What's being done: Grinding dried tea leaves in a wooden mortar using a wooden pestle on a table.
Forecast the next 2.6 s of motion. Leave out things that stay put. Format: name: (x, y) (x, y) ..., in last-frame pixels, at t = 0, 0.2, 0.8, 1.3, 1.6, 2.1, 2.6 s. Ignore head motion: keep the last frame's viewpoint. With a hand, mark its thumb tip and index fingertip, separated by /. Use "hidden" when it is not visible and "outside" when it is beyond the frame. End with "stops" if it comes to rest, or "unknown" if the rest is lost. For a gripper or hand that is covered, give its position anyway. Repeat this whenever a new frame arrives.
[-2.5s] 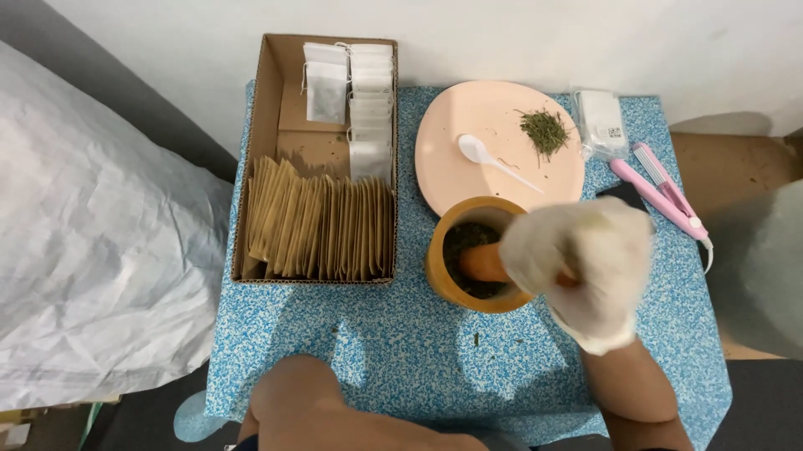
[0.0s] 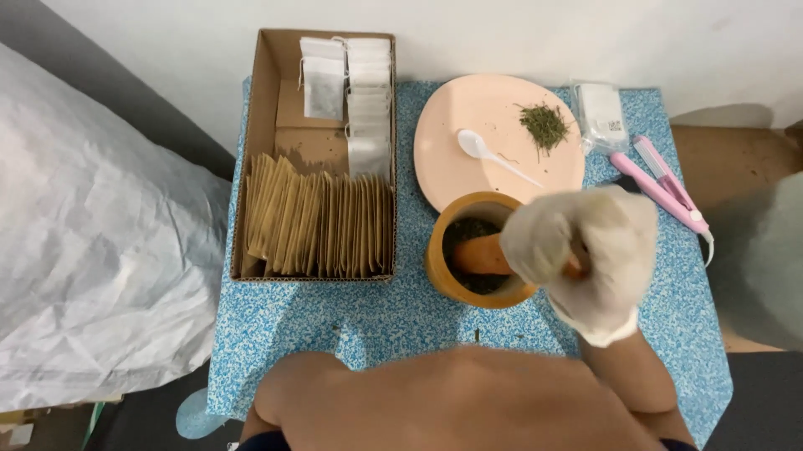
wooden pestle: (514, 257) (509, 256) (521, 257) (519, 254) (521, 252) (543, 248) (541, 246)
right hand: (552, 222)/(568, 273) (574, 209)/(556, 246) (576, 203)/(566, 262) (590, 200)/(565, 261) (587, 197)/(554, 254) (631, 196)/(585, 257) (618, 190)/(562, 253)

